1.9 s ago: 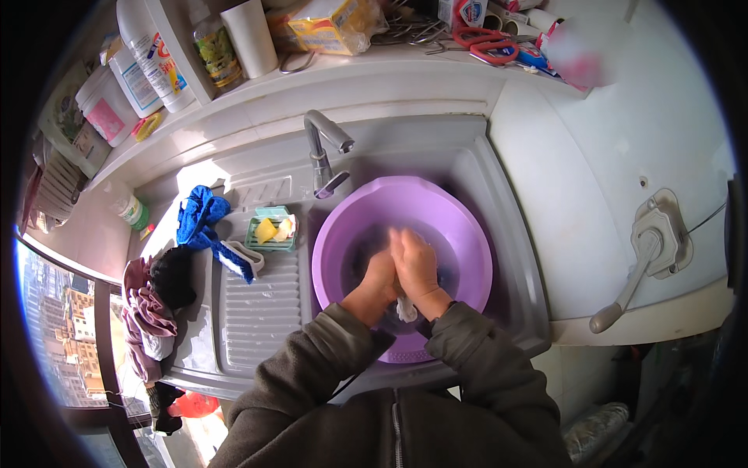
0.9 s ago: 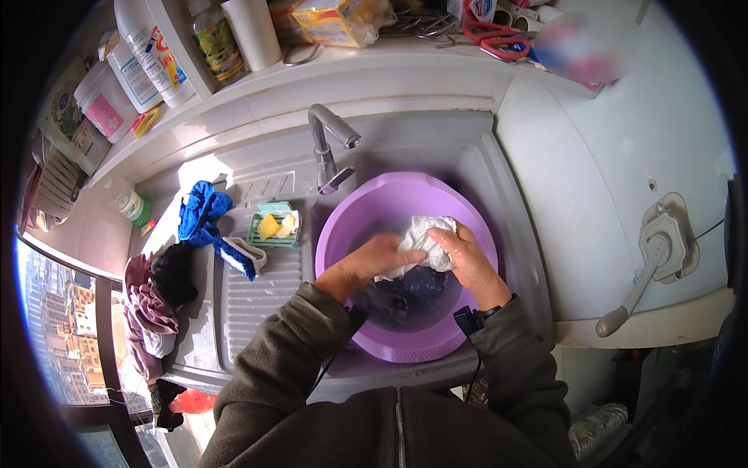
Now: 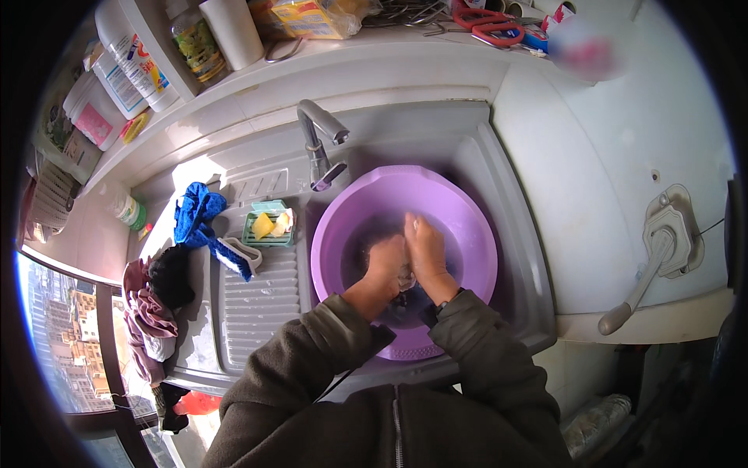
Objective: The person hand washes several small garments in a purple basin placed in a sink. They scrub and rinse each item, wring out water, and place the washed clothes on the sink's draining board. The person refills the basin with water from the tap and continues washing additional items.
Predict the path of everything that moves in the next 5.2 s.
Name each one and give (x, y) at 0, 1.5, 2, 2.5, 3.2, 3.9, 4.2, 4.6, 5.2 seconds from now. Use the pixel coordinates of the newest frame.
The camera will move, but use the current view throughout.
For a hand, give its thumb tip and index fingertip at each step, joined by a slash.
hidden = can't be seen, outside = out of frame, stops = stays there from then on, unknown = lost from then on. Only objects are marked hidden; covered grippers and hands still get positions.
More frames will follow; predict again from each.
small white garment: (406, 271) (404, 268) (401, 244) (403, 245) (400, 243) (401, 287) (403, 272) (404, 241) (387, 237)
left hand: (399, 239)/(403, 245) (393, 229)/(404, 239) (384, 226)/(388, 226) (387, 218)/(394, 222) (391, 253)/(389, 240) (390, 300)/(390, 291) (385, 289)/(385, 279) (369, 238)/(369, 233) (376, 234)/(386, 238)
right hand: (402, 224)/(408, 236) (406, 209)/(416, 218) (412, 218)/(416, 220) (412, 202)/(422, 212) (412, 256)/(411, 248) (408, 300)/(410, 297) (411, 281)/(413, 273) (423, 223)/(426, 210) (385, 239)/(386, 231)

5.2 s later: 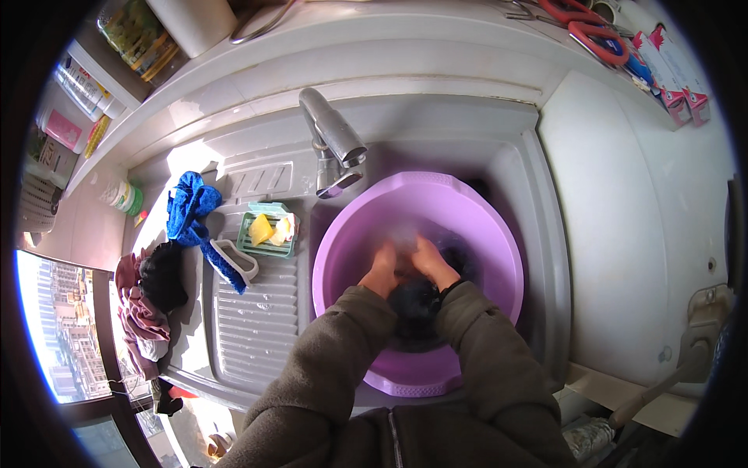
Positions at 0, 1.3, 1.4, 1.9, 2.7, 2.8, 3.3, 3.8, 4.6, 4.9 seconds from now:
small white garment: (403, 242) (386, 253) (383, 254) (389, 262) (396, 240) (396, 240) (400, 233) (407, 243) (419, 262) (431, 270)
left hand: (391, 239)/(402, 243) (383, 250)/(389, 248) (385, 249)/(391, 247) (382, 243)/(382, 234) (380, 236)/(393, 236) (380, 232)/(393, 231) (394, 229)/(403, 242) (381, 280)/(371, 274) (410, 245)/(420, 243) (428, 263)/(419, 247)
right hand: (400, 245)/(402, 235) (392, 254)/(384, 248) (388, 253)/(378, 246) (402, 280)/(391, 276) (406, 233)/(397, 221) (405, 230)/(400, 217) (399, 228)/(400, 235) (391, 293)/(390, 291) (436, 236)/(424, 236) (448, 239)/(407, 246)

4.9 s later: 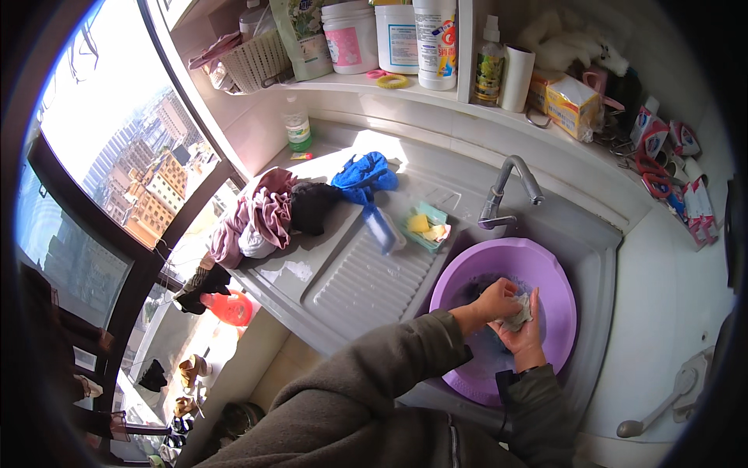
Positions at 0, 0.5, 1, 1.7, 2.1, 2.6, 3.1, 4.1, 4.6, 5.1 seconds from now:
small white garment: (518, 310) (525, 304) (548, 318) (288, 262) stops
black underwear: (482, 298) (482, 298) (482, 298) (482, 298) (482, 298) (482, 298) (496, 316) (468, 307) (494, 300) (515, 316)
left hand: (518, 305)/(515, 293) (505, 331)/(509, 319) (383, 311)/(386, 298) (319, 316)/(321, 306) (312, 311)/(316, 303) (318, 308)/(318, 301) (340, 317)/(339, 307) (388, 313)/(394, 300) (474, 306)/(477, 295) (474, 272)/(474, 273)
right hand: (539, 293)/(508, 288) (517, 303)/(522, 289) (553, 302)/(547, 315) (326, 252)/(337, 244) (504, 269)/(512, 262) (506, 321)/(517, 309) (503, 344)/(509, 333) (532, 300)/(533, 295) (556, 282)/(555, 282) (575, 306)/(575, 313)

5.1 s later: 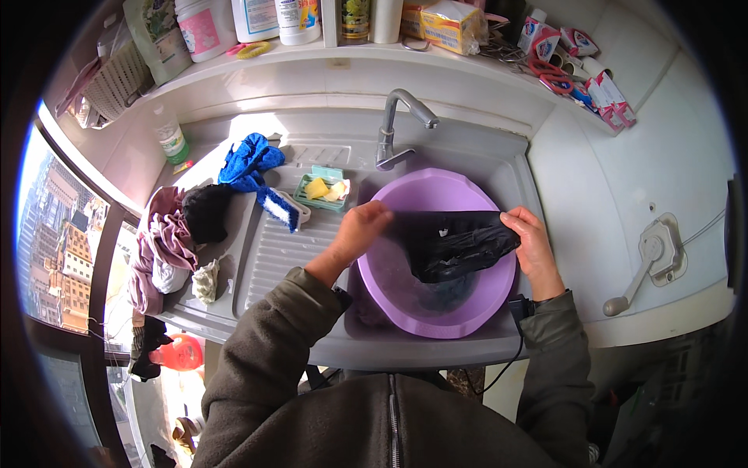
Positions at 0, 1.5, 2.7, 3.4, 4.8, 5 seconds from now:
black underwear: (451, 242) (464, 244) (312, 251) (283, 262) (312, 266) (297, 262)
left hand: (389, 217)/(389, 218) (392, 228)/(392, 218) (324, 236)/(346, 233) (276, 287)/(266, 271) (264, 301)/(260, 282) (254, 298)/(252, 280)
right hand: (505, 215)/(507, 222) (507, 202)/(501, 198) (405, 227)/(408, 214) (320, 200)/(319, 186) (293, 305)/(275, 276) (311, 297)/(287, 283)

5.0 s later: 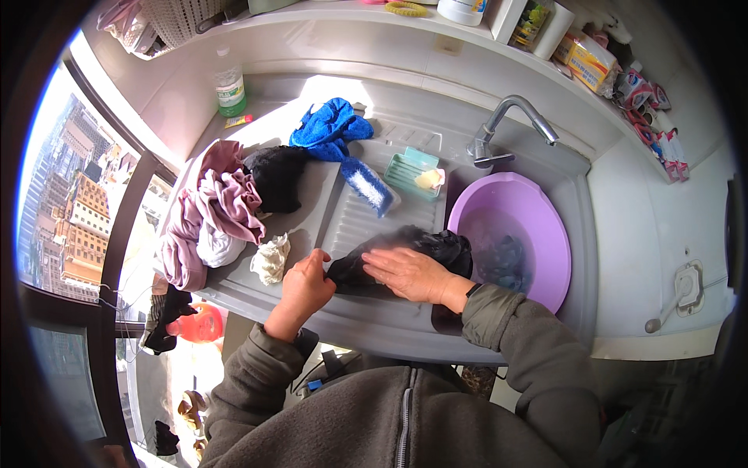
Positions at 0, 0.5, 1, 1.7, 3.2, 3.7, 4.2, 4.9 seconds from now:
black underwear: (409, 252) (386, 271) (404, 272) (391, 255) (398, 260) (373, 279) (364, 280) (366, 272)
yellow soap bar: hidden hidden hidden (505, 226) (327, 270) (340, 270) hidden hidden
left hand: (325, 280)/(325, 260) (325, 280)/(339, 264) (335, 297)/(340, 297) (305, 242)/(303, 241) (327, 302)/(312, 291) (314, 307)/(304, 298) (309, 310)/(300, 299) (305, 270)/(303, 266)
right hand: (390, 285)/(369, 268) (429, 249)/(423, 236) (455, 243)/(451, 233) (486, 229)/(494, 227) (337, 291)/(323, 270) (341, 269)/(330, 243) (376, 241)/(372, 224) (390, 236)/(394, 228)

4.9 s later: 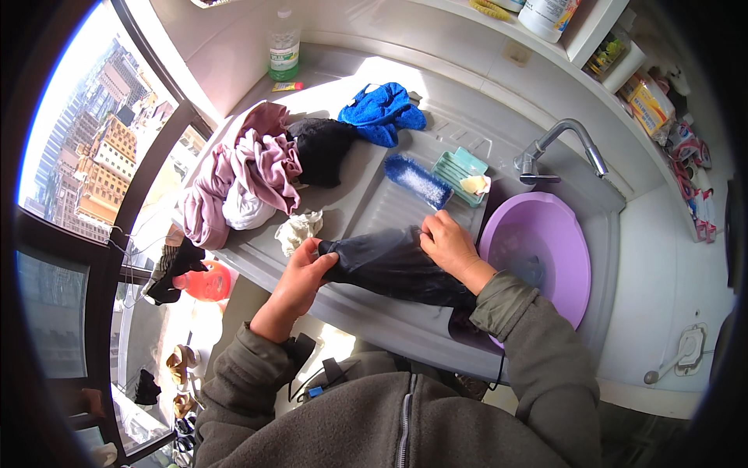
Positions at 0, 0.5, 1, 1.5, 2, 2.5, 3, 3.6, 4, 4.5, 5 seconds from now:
black underwear: (395, 264) (411, 255) (400, 254) (415, 250) (413, 241) (408, 249) (402, 247) (401, 246) (405, 245) stops
yellow soap bar: hidden (491, 250) hidden hidden hidden hidden hidden hidden hidden hidden (463, 321)
left hand: (334, 250)/(332, 245) (360, 284)/(356, 270) (348, 293)/(345, 285) (387, 278)/(391, 264) (415, 257)/(414, 254) (352, 264)/(349, 265) (354, 276)/(352, 276) (354, 277)/(352, 274) (365, 282)/(369, 263) (364, 268)/(365, 261) (362, 272)/(368, 267)
right hand: (425, 233)/(430, 225) (484, 257)/(481, 247) (402, 272)/(395, 241) (447, 251)/(455, 225) (458, 273)/(448, 241) (471, 300)/(462, 289) (464, 329)/(461, 321) (466, 330)/(464, 322) (462, 330)/(461, 322) (447, 317)/(447, 305) (454, 330)/(449, 319)

